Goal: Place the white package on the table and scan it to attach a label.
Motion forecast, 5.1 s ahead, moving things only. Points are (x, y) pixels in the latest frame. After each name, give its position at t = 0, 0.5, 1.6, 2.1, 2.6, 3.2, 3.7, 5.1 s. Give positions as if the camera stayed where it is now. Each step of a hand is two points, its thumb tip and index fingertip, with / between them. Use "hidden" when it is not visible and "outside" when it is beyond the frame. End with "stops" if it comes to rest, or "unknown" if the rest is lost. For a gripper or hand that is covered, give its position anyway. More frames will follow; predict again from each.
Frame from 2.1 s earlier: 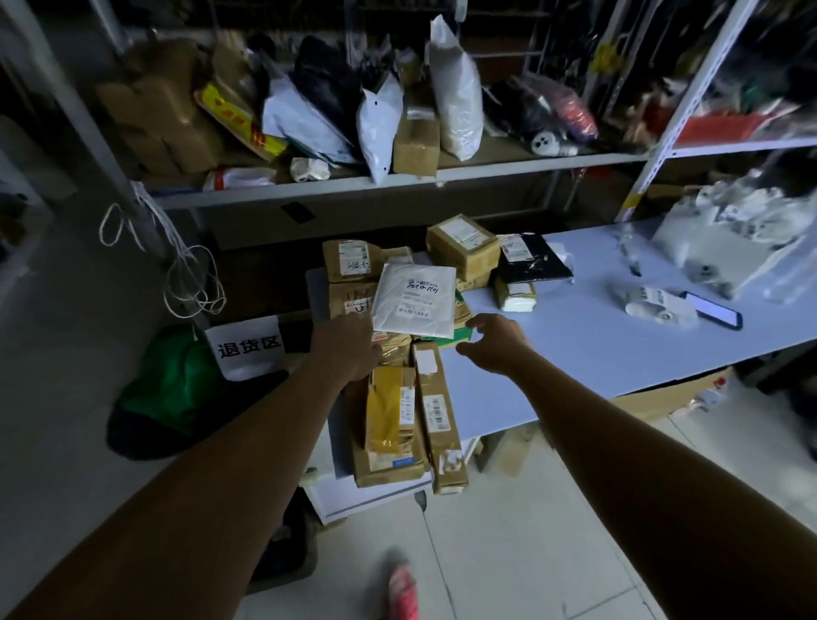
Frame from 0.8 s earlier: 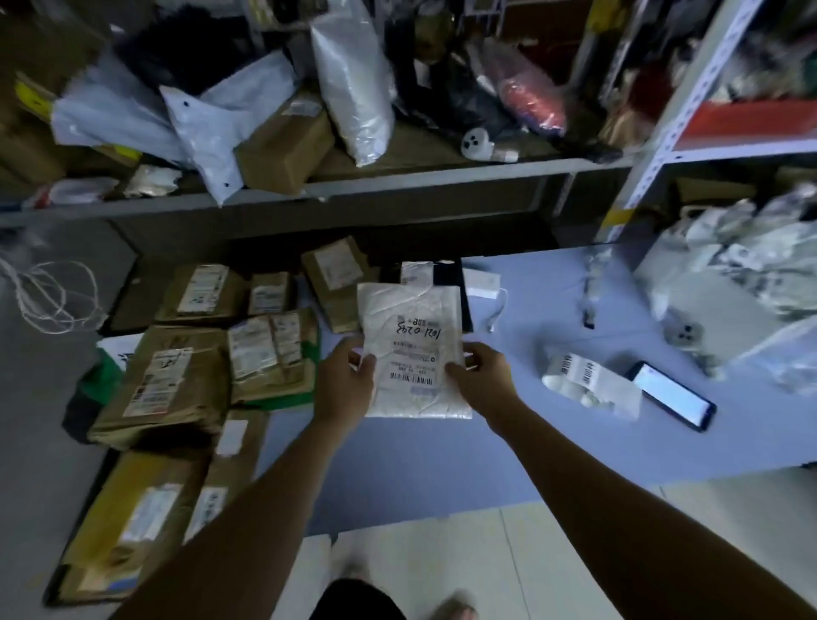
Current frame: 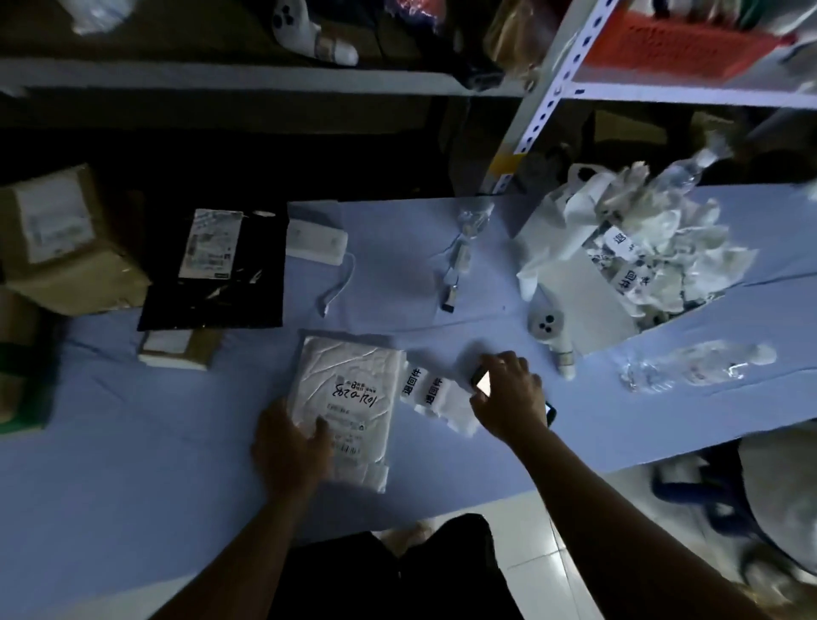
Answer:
white padded package: (346, 409) (366, 429) (323, 441) (315, 435) (311, 439) stops
black handheld phone scanner: (511, 395) (500, 395) (451, 429) (461, 425) (510, 390) (507, 392) (517, 386) (517, 386)
white strip of sticker labels: (438, 398) (438, 398) (438, 398) (438, 398) (438, 398) (436, 391) (439, 387) (425, 426)
left hand: (323, 426)/(287, 414) (360, 451)/(298, 433) (320, 503)/(278, 459) (315, 501)/(272, 461) (361, 443)/(338, 429) (456, 397)/(430, 384) (439, 392)/(420, 367) (396, 401)/(398, 390)
right hand: (478, 395)/(482, 367) (483, 405)/(500, 365) (446, 474)/(416, 405) (454, 466)/(420, 401) (487, 404)/(496, 354) (488, 399)/(497, 357) (456, 370)/(452, 350) (420, 394)/(401, 363)

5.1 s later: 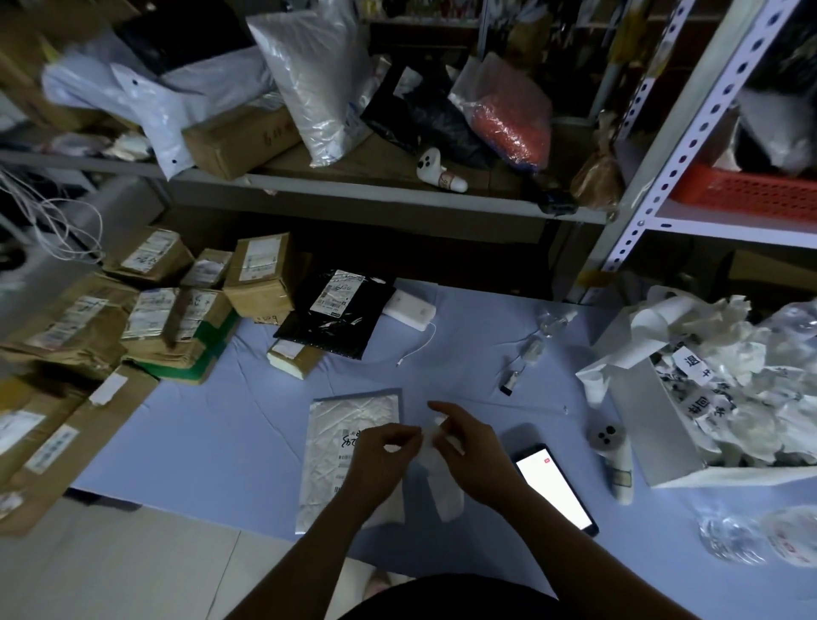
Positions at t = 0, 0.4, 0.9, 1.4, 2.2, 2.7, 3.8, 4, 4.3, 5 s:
white padded package: (345, 458) (345, 458) (345, 458) (345, 458) (345, 458) (345, 458) (139, 540) outside outside outside
white strip of sticker labels: (440, 473) (438, 453) (459, 445) (464, 449) (471, 455) stops
white printed sticker label: hidden hidden hidden (397, 434) (348, 438) (341, 415) (95, 492) outside outside outside
left hand: (419, 435)/(423, 427) (429, 431)/(429, 423) (379, 424)/(390, 430) (409, 468)/(376, 429) (329, 437)/(334, 441) (330, 416)/(334, 405) (88, 576)/(66, 538) outside outside outside
right hand: (438, 435)/(429, 402) (438, 424)/(431, 402) (483, 442)/(487, 412) (411, 426)/(422, 400) (360, 439)/(366, 441) (353, 413)/(348, 420) (165, 544)/(181, 496) (16, 600)/(19, 552) outside outside

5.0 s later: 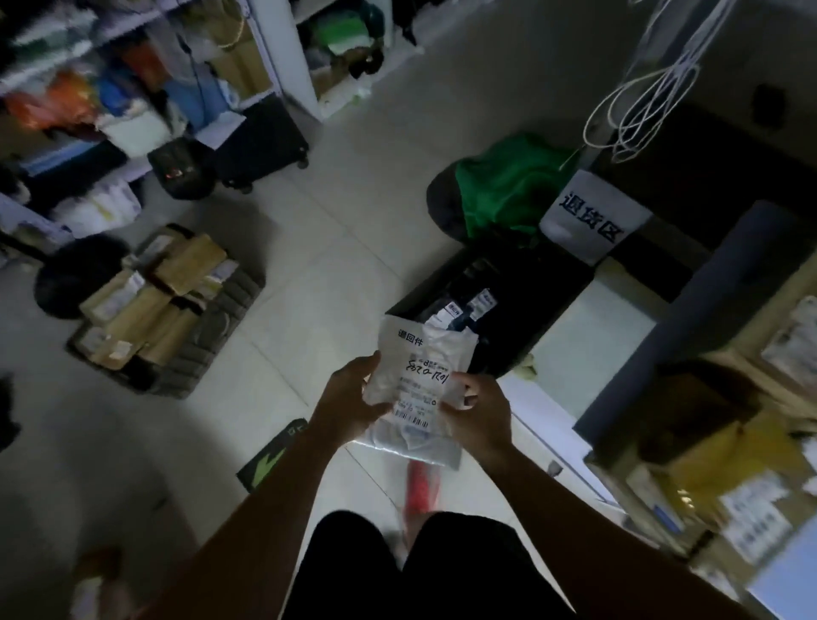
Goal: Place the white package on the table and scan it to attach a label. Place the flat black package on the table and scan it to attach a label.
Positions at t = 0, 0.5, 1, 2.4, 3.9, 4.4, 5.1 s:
white padded package: (419, 390) (461, 303) (484, 305) (475, 295) hidden hidden hidden
white printed sticker label: (410, 337) (471, 259) (492, 277) hidden hidden hidden hidden
left hand: (395, 404)/(381, 355) (432, 294)/(447, 263) (463, 297)/(474, 282) outside outside outside outside
right hand: (441, 405)/(451, 376) (463, 310)/(489, 302) (486, 311)/(501, 308) outside outside outside outside

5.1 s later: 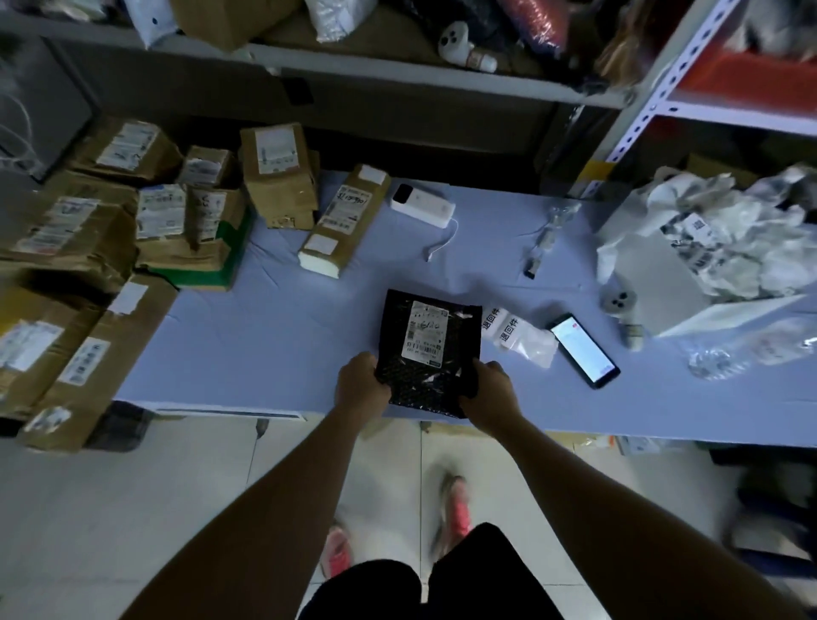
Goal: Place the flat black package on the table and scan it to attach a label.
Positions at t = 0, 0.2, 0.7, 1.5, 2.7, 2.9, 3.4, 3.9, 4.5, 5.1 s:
flat black package: (429, 352) (430, 361) (429, 362) (426, 366) (409, 339) (412, 338) (413, 339) (412, 334) (392, 319) (393, 313)
black handheld phone scanner: (583, 350) (583, 350) (572, 351) (569, 341) (508, 353) (512, 347) (522, 344) (524, 334) (527, 328) (535, 318)
left hand: (379, 388)/(377, 379) (396, 401)/(385, 387) (446, 380)/(418, 359) (446, 383)/(382, 365) (396, 356)/(375, 321) (397, 354)/(377, 319) (400, 353)/(380, 316) (403, 345)/(380, 313) (386, 333)/(364, 297) (389, 322)/(368, 284)
right hand: (464, 393)/(465, 377) (474, 395)/(474, 376) (558, 344)/(567, 314) (548, 331)/(582, 314) (491, 375)/(486, 313) (493, 371)/(490, 307) (507, 369)/(497, 306) (507, 359)/(495, 301) (510, 353)/(500, 296) (513, 345)/(505, 288)

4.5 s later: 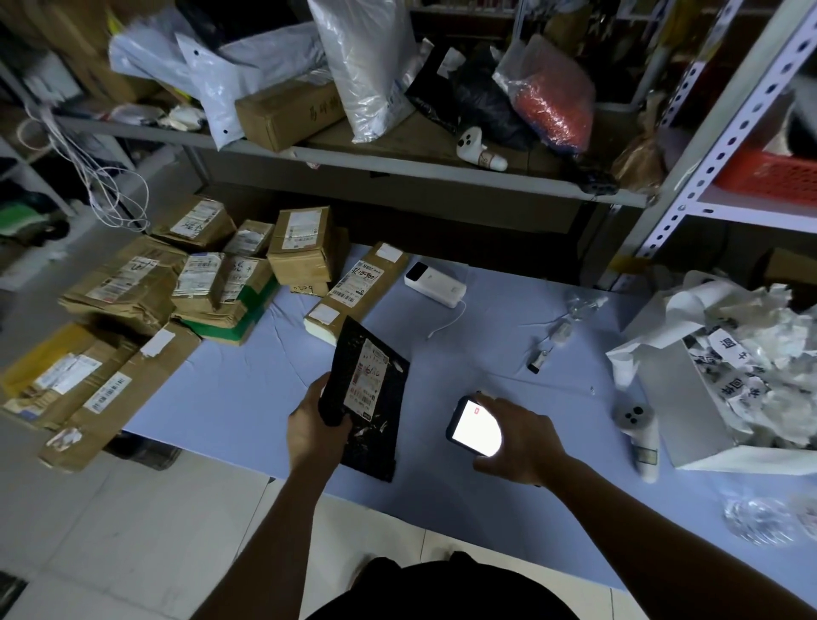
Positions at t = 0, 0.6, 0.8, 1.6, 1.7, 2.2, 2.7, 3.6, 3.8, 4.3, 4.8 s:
flat black package: (366, 398) (369, 391) (365, 389) (407, 416) (410, 422) stops
black handheld phone scanner: (490, 435) (498, 426) (499, 428) (554, 436) (569, 448) (576, 467) (581, 472) stops
white strip of sticker labels: (496, 422) (496, 422) (496, 422) (496, 422) (496, 422) (496, 422) (516, 421) (481, 456) (479, 459) (477, 457) (493, 451)
left hand: (345, 414)/(330, 375) (350, 403)/(336, 363) (347, 401)/(335, 361) (383, 431)/(368, 401) (388, 440)/(368, 411) (439, 439)/(425, 418) (507, 423)/(501, 405) (471, 435)/(468, 425) (484, 448)/(481, 430) (477, 437)/(483, 427) (448, 406)/(454, 414)
right hand: (467, 460)/(475, 392) (473, 450)/(479, 385) (474, 450)/(480, 385) (523, 442)/(546, 400) (539, 450)/(566, 414) (545, 469)/(577, 432) (533, 422)/(534, 411) (483, 473)/(485, 436) (482, 474)/(486, 442) (481, 460)/(481, 434) (512, 470)/(508, 441)

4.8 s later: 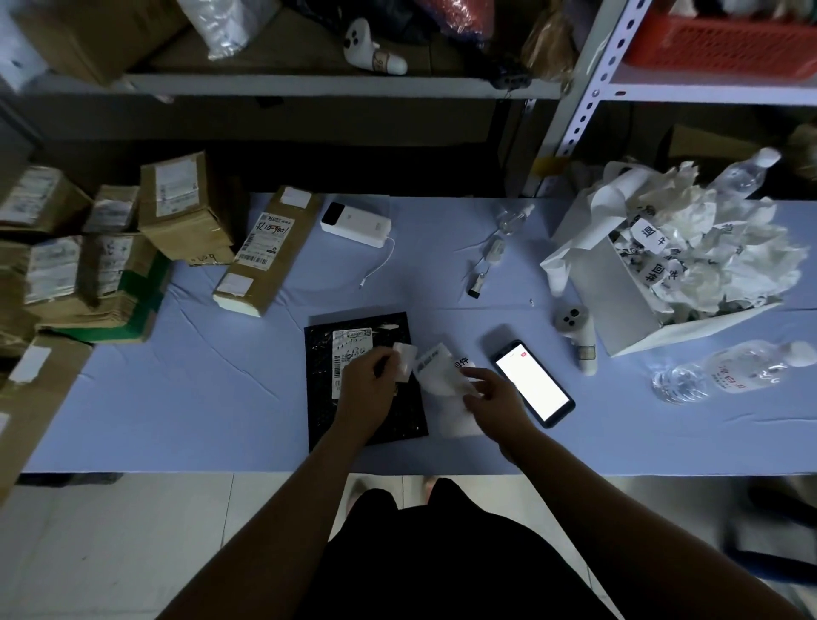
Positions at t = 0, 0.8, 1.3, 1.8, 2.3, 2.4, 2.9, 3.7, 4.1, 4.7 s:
flat black package: (363, 380) (363, 380) (363, 380) (363, 380) (358, 377) (355, 378) (245, 384) outside outside outside
white strip of sticker labels: (448, 386) (472, 380) (472, 380) (472, 380) (472, 380) (472, 380) (472, 380) hidden hidden hidden
white printed sticker label: (403, 362) (371, 369) (358, 401) (354, 418) (361, 409) (360, 409) (257, 420) outside outside outside
left hand: (394, 357)/(401, 363) (381, 389)/(346, 350) (350, 396)/(338, 385) (354, 412)/(354, 408) (343, 402)/(318, 375) (342, 400)/(318, 371) (222, 433)/(177, 392) outside outside outside
right hand: (468, 401)/(460, 373) (379, 359)/(388, 339) (365, 402)/(371, 378) (355, 414)/(350, 403) (385, 402)/(403, 376) (385, 401)/(402, 371) (287, 402)/(291, 354) outside outside outside

